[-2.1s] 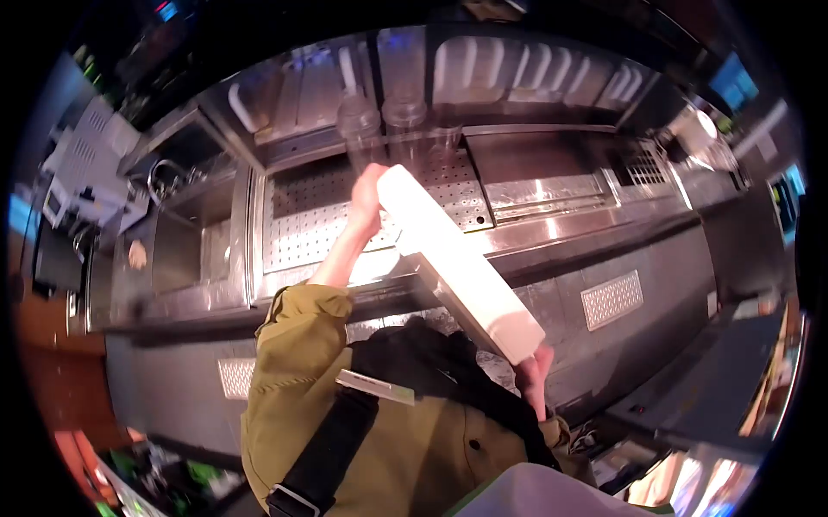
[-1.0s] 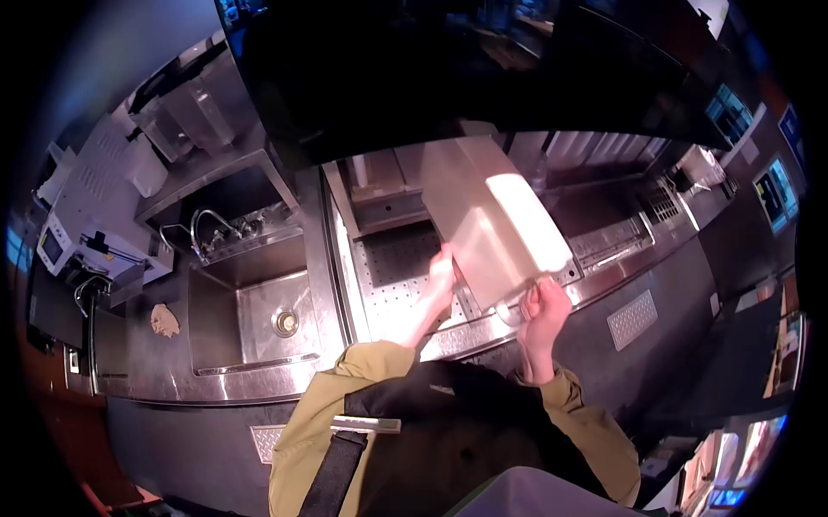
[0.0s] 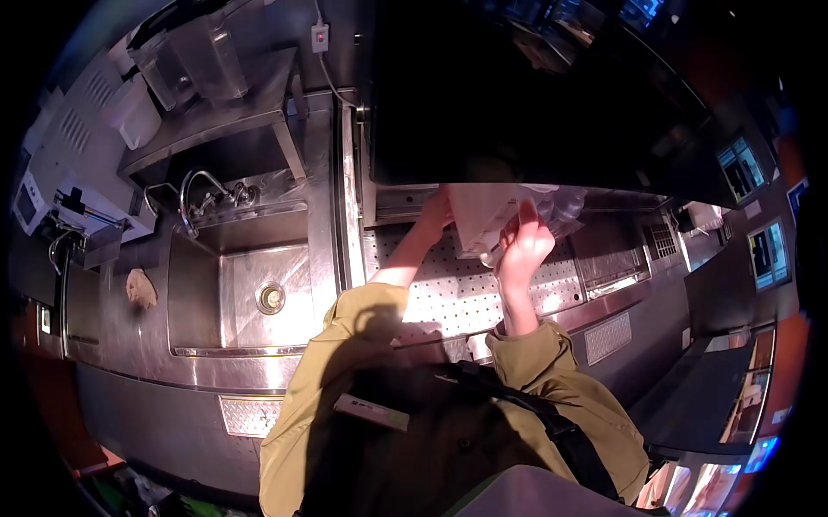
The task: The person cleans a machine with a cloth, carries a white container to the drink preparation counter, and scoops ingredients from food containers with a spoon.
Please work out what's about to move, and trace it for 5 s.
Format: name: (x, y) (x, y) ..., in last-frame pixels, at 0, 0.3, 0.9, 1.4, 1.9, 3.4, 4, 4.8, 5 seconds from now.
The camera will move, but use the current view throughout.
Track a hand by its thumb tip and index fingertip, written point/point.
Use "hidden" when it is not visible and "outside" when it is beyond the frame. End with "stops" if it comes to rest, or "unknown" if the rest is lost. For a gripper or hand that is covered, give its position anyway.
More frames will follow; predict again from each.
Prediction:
white rectangular container: (484, 216) (474, 213) (486, 183) (497, 158) (497, 158) hidden hidden hidden hidden
left hand: (448, 183)/(465, 193) (446, 189)/(461, 197) (445, 270)/(451, 274) unknown
right hand: (527, 205)/(516, 230) (509, 178)/(500, 196) (468, 136)/(474, 140) (475, 212)/(486, 203) (605, 343)/(606, 337) (673, 343)/(670, 343) (680, 328)/(677, 330) (687, 341)/(686, 343) (710, 304)/(709, 305)

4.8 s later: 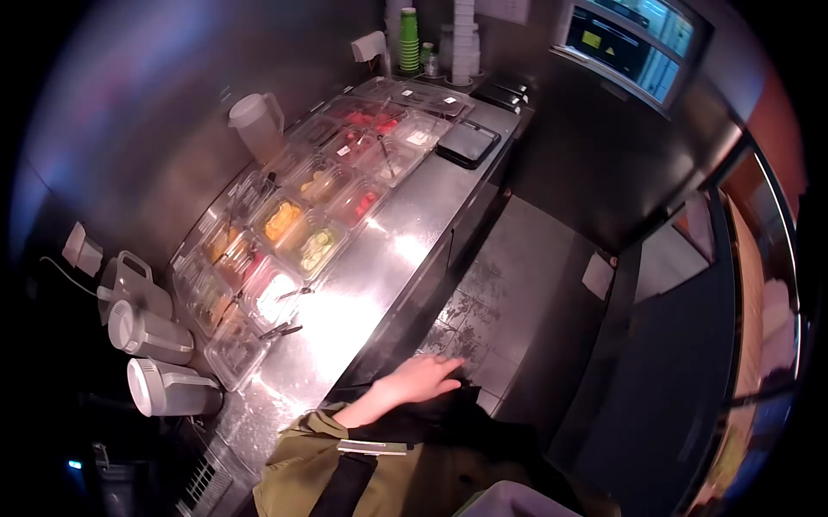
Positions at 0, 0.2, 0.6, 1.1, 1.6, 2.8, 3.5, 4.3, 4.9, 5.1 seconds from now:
clear plastic lid with white label: (347, 146) (347, 146) (347, 146) (350, 161) (340, 163) (353, 244) (368, 238) (374, 244) (374, 234) (370, 232)
metal spoon: hidden hidden (373, 109) (377, 89) (378, 91) (357, 123) (350, 109) (347, 105) (350, 121) (353, 117)
small red fruit piece: hidden hidden hidden hidden (342, 124) (331, 208) (341, 207) (348, 218) (349, 203) (346, 200)
left hand: (456, 383)/(460, 359) (432, 306)/(426, 289) (375, 172)/(375, 174) (353, 147)/(350, 144) (340, 137)/(337, 134) (356, 218)/(345, 213) (366, 213)/(354, 209) (375, 224)/(363, 221) (372, 211)/(362, 208) (369, 208)/(359, 204)
right hand: (512, 434)/(513, 435) (540, 317)/(538, 323) (476, 169)/(474, 172) (391, 106)/(391, 107) (382, 101)/(380, 102) (367, 143)/(362, 145) (348, 129)/(348, 133) (348, 127)/(349, 129) (351, 139)/(351, 143) (357, 136)/(357, 142)

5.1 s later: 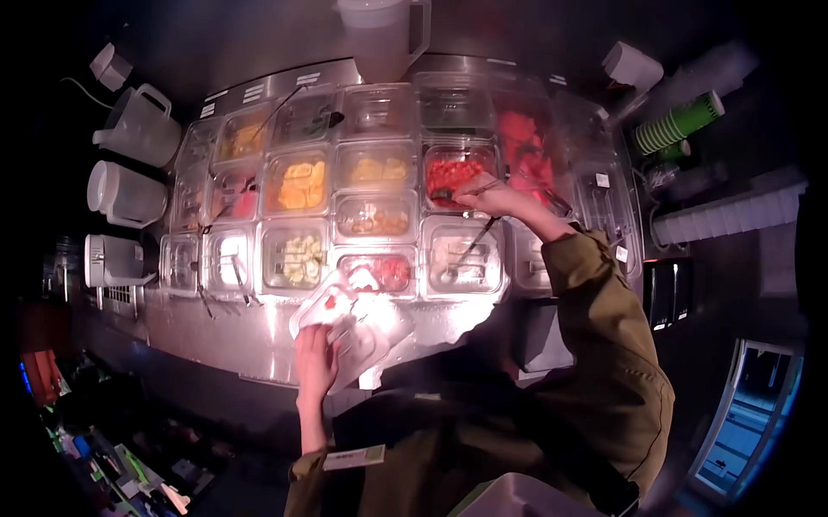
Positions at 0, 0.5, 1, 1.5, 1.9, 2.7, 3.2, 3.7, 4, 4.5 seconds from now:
clear plastic lid with white label: (339, 330) (335, 330) (333, 325) (334, 335) (337, 335) (328, 345) (324, 354) (322, 361) stops
metal spoon: (470, 193) (483, 181) (497, 164) (464, 181) (469, 184) (460, 163) (498, 178) (497, 176) (486, 169) (486, 157)
small red fruit piece: (330, 302) (323, 302) (322, 296) (322, 306) (329, 305) (317, 310) (312, 326) (309, 334) stops
left hand: (336, 344)/(330, 330) (332, 343)/(327, 329) (328, 344)/(324, 328) (328, 347)/(324, 332) (331, 347)/(329, 331) (323, 353)/(320, 336) (320, 366)/(313, 352) (319, 373)/(312, 360) stops
right hand: (462, 200)/(459, 201) (470, 194)/(469, 196) (478, 188)/(480, 187) (461, 196)/(458, 194) (467, 196)/(469, 195) (451, 175)/(456, 177) (480, 186)/(481, 182) (483, 191)/(481, 192) (466, 180)/(464, 182) (461, 167)/(459, 169)

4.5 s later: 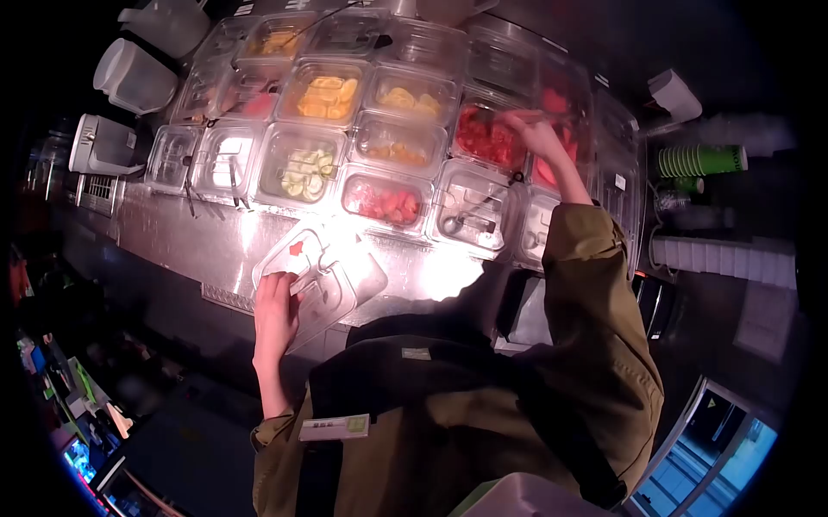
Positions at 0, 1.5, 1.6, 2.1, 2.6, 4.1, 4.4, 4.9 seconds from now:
clear plastic lid with white label: (305, 280) (305, 290) (305, 285) (286, 286) (279, 292) (300, 275) (309, 269) (310, 279)
metal spoon: (528, 119) (530, 117) (504, 120) (506, 106) (518, 130) (523, 145) (529, 138) (520, 126)
small red fruit piece: (296, 248) (300, 250) (301, 245) (279, 253) (266, 258) (287, 242) (301, 233) (300, 245)
left hand: (298, 297)/(294, 280) (302, 298)/(299, 280) (300, 294)/(296, 277) (282, 305)/(278, 287) (274, 308)/(268, 290) (290, 290)/(286, 273) (300, 286)/(297, 269) (301, 298)/(298, 279)
right hand: (502, 120)/(498, 122) (497, 114)/(490, 118) (481, 123)/(481, 127) (492, 110)/(487, 115) (495, 135)/(494, 131) (507, 157)/(505, 154) (512, 145)/(512, 139) (507, 142)/(507, 138)

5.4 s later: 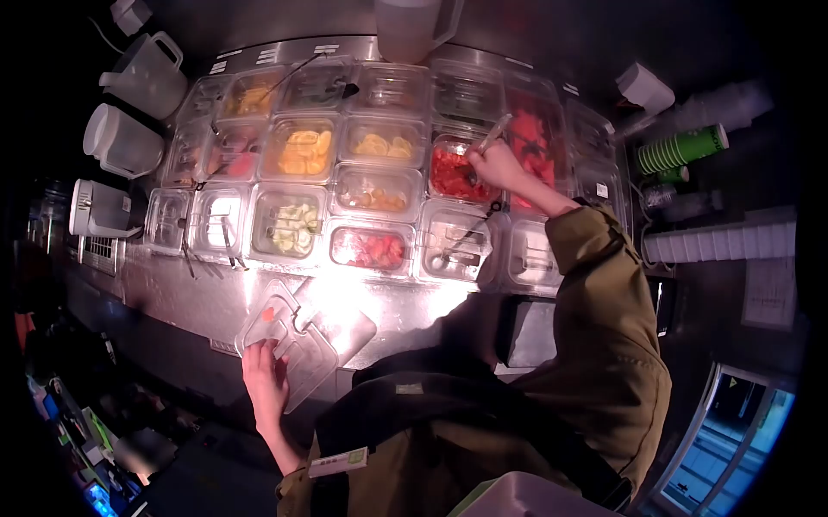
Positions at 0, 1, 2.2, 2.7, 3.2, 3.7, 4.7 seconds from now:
clear plastic lid with white label: (286, 346) (290, 319) (303, 307) (312, 305) (296, 318) (297, 317) (302, 308)
metal spoon: (489, 138) (501, 157) (471, 149) (492, 171) (495, 167) (481, 181) (502, 169)
small red fruit piece: (269, 314) (281, 281) (298, 269) (302, 269) (284, 283) (286, 284) (293, 274)
left hand: (282, 360)/(274, 344) (283, 335)/(278, 315) (292, 321)/(290, 302) (303, 321)/(299, 302) (291, 335)/(286, 317) (292, 336)/(288, 318) (297, 326)/(293, 307)
right hand: (469, 153)/(469, 156) (491, 177)/(489, 180) (460, 143)/(459, 142) (474, 176)/(474, 173) (479, 174)/(481, 170) (498, 200)/(490, 194) (479, 175)/(477, 171)

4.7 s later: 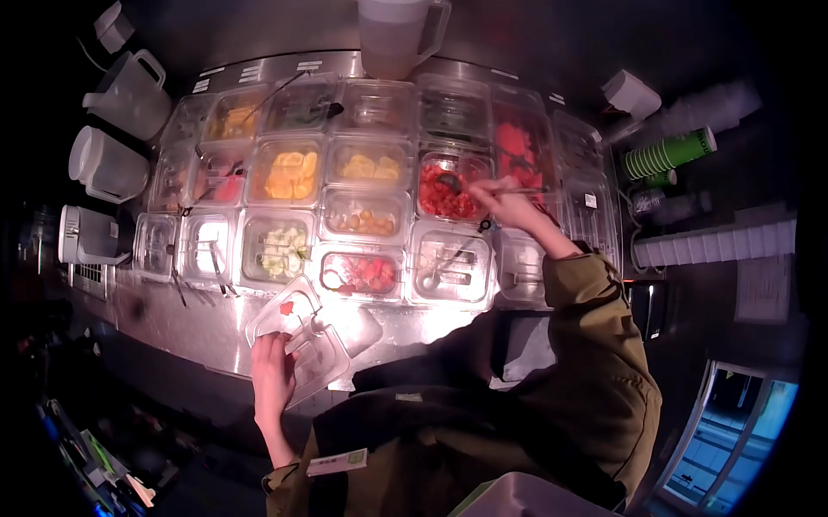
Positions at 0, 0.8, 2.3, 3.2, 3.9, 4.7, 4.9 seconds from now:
clear plastic lid with white label: (298, 340) (294, 357) (299, 341) (452, 183) (453, 181) (453, 181) hidden
metal spoon: (492, 189) (485, 177) (492, 186) (508, 188) (515, 195) hidden hidden
small red fruit piece: (287, 308) (285, 326) (289, 311) (480, 164) (474, 170) (367, 203) (329, 216)
left hand: (293, 356)/(288, 338) (290, 372)/(286, 357) (295, 357)/(290, 339) (461, 192)/(460, 185) (263, 275)/(252, 265) (326, 473)/(329, 475) (274, 433)/(277, 435)
right hand: (468, 196)/(466, 191) (456, 194)/(459, 197) (475, 197)/(474, 196) (542, 179)/(534, 182) (518, 208)/(521, 215) (478, 154)/(483, 154) (323, 222)/(322, 222)

